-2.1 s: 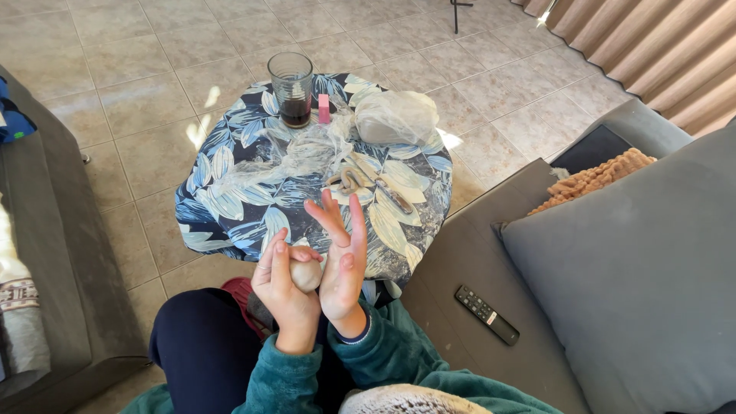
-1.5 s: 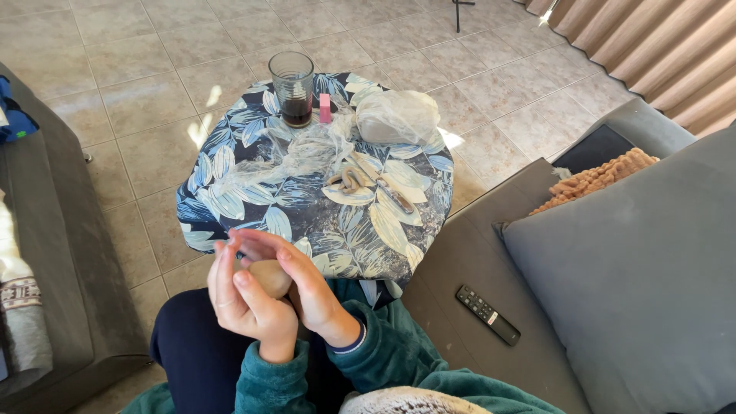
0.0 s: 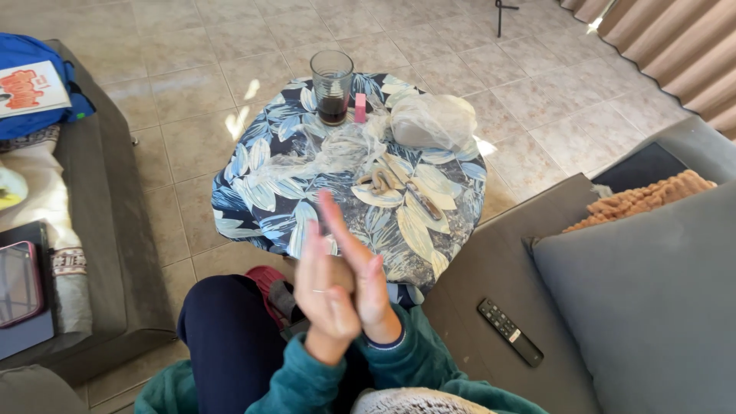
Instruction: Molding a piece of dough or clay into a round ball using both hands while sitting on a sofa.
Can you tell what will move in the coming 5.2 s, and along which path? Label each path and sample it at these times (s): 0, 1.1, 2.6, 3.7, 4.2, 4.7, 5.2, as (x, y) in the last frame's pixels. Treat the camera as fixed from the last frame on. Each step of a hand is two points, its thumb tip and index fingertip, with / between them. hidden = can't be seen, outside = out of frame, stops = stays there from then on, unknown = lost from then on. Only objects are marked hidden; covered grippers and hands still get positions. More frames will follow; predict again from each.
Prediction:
pale clay ball: (338, 276) (332, 283) (325, 326) (359, 312) (358, 309) (344, 295) (343, 289)
left hand: (324, 289)/(306, 233) (273, 316)/(299, 229) (276, 390)/(213, 339) (320, 349)/(341, 264) (314, 356)/(309, 260) (319, 312)/(305, 223) (335, 258)/(348, 269)
right hand: (368, 275)/(306, 214) (354, 303)/(362, 211) (362, 313)/(349, 246) (420, 321)/(438, 229) (464, 325)/(408, 184) (394, 280)/(375, 167) (386, 287)/(377, 243)

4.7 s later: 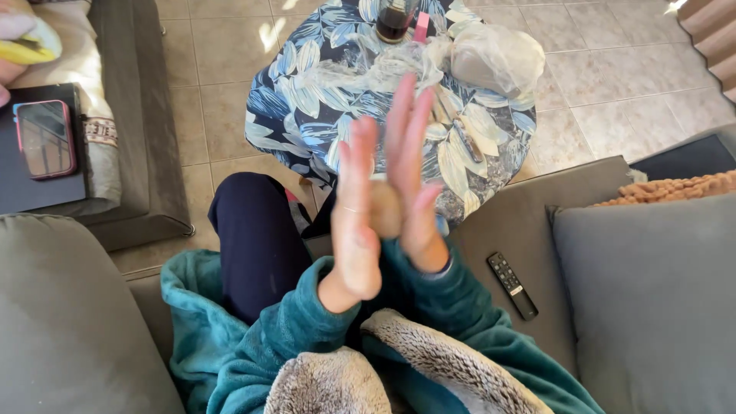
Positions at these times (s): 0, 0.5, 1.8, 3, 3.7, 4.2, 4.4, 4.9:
pale clay ball: (383, 210) (370, 215) (348, 195) (332, 195) (345, 217) (387, 193) (394, 193) (347, 198)
black remote control: (512, 285) (512, 285) (485, 277) (487, 284) (500, 297) stops
left hand: (357, 221)/(350, 132) (367, 182)/(377, 197) (336, 156)/(354, 182) (314, 159)/(339, 182) (343, 192)/(356, 204) (352, 302)/(391, 217) (308, 220)/(351, 186) (309, 169)/(340, 132)
right hand: (447, 195)/(434, 83) (415, 219)/(411, 176) (483, 271)/(492, 259) (485, 279)/(497, 265) (427, 214)/(417, 174) (431, 145)/(388, 144) (428, 150)/(402, 165) (373, 202)/(356, 126)

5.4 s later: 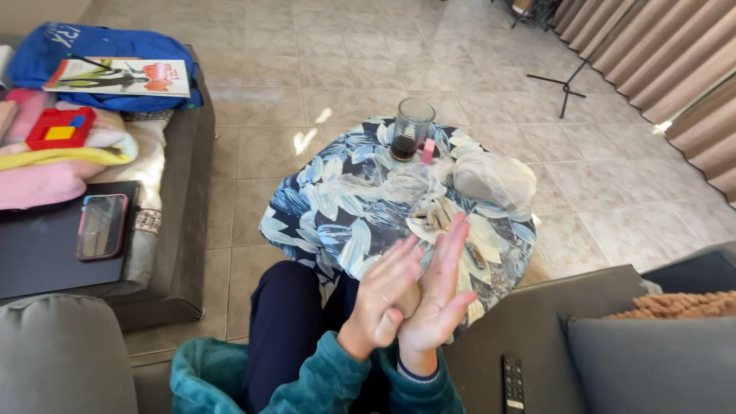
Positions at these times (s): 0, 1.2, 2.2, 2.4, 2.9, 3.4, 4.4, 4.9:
pale clay ball: (406, 299) (366, 264) (371, 274) (370, 278) (345, 271) (332, 277) (313, 269) (314, 277)
left hand: (393, 308)/(412, 251) (349, 291)/(371, 223) (344, 241)/(373, 230) (346, 240)/(374, 239) (297, 239)/(313, 203) (279, 248)/(294, 203) (261, 256)/(273, 224) (273, 268)/(290, 229)
right hand: (475, 295)/(457, 220) (387, 247)/(350, 228) (390, 271)/(386, 224) (403, 270)/(381, 235) (369, 246)/(340, 224) (345, 264)/(328, 259) (324, 267)/(315, 244) (326, 277)/(321, 270)

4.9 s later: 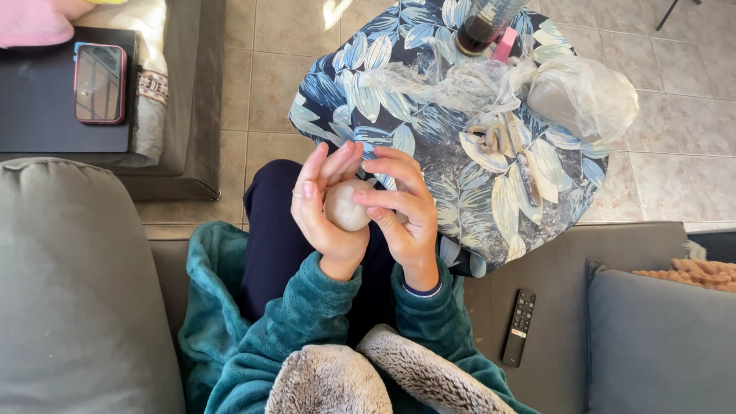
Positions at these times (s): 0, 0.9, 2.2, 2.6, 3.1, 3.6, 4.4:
pale clay ball: (350, 205) (347, 200) (353, 178) (344, 183) (355, 196) (353, 194) (341, 197)
left hand: (303, 186)/(325, 142) (299, 186)/(318, 151) (312, 162)/(360, 137) (308, 150)/(350, 156) (329, 162)/(370, 173) (327, 163)/(365, 168) (304, 181)/(346, 166)
right hand: (365, 208)/(360, 199) (349, 228)/(346, 177) (375, 182)/(389, 146) (366, 217)/(373, 159) (365, 220)/(373, 199) (364, 215)/(372, 190) (368, 207)/(350, 192)

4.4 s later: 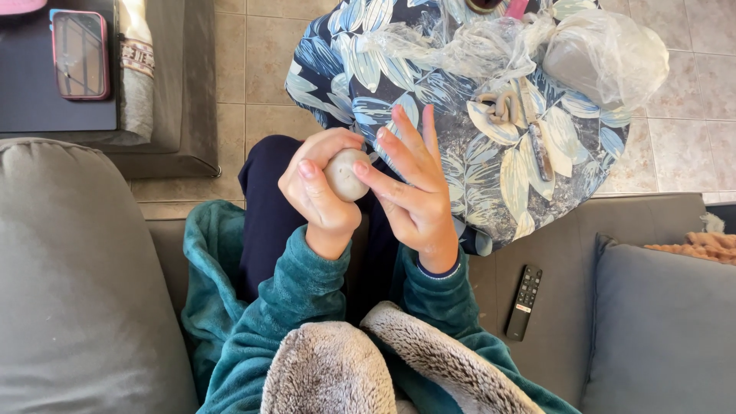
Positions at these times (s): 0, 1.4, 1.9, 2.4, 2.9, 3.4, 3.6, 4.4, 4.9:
pale clay ball: (348, 175) (357, 177) (405, 186) (446, 195) (434, 211) (406, 177) (450, 167) (416, 190) (372, 183)
left hand: (309, 158)/(355, 141) (318, 180)/(363, 139) (366, 144)/(409, 145) (368, 142)/(390, 108) (425, 188)/(450, 174) (407, 206)/(419, 146) (421, 236)/(448, 183) (363, 163)/(402, 150) (354, 164)/(369, 168)
right hand: (377, 185)/(358, 170) (390, 207)/(364, 160) (414, 190)/(406, 163) (477, 163)/(453, 180) (516, 169)/(511, 110) (433, 148)/(393, 131) (474, 147)/(443, 141) (469, 192)/(423, 134) (438, 150)/(391, 127)

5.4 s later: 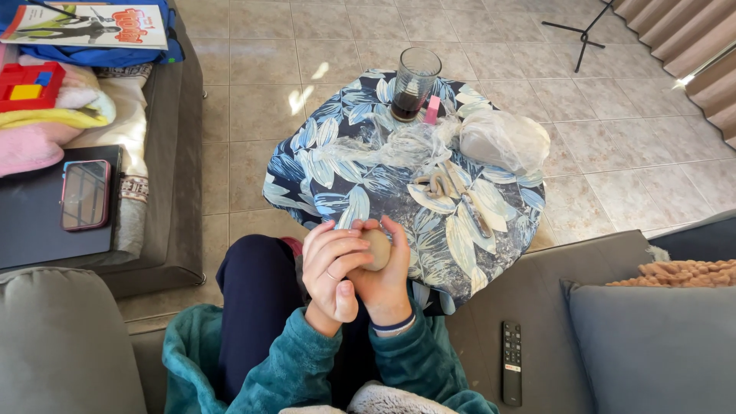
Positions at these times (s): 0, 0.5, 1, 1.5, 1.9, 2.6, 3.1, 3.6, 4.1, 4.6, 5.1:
pale clay ball: (373, 250) (387, 253) (340, 252) (322, 247) (341, 253) (376, 255) (347, 253) (325, 238) (365, 247) (370, 253) (361, 256)
left hand: (353, 280)/(367, 255) (329, 246)/(360, 232) (310, 224)/(339, 228) (300, 229)/(327, 230) (325, 250)/(347, 234) (322, 232)/(351, 226) (319, 225)/(341, 231) (293, 229)/(318, 229) (325, 247)/(349, 239) (328, 246)/(352, 238) (337, 239)/(358, 209)
right hand: (387, 218)/(373, 228) (405, 222)/(391, 239) (406, 255)/(375, 237) (365, 223)/(330, 209) (350, 224)/(325, 216) (385, 225)/(375, 245) (360, 241)/(347, 222) (356, 218)/(323, 209) (385, 217)/(364, 212) (386, 219)/(373, 233) (393, 238)/(387, 189)

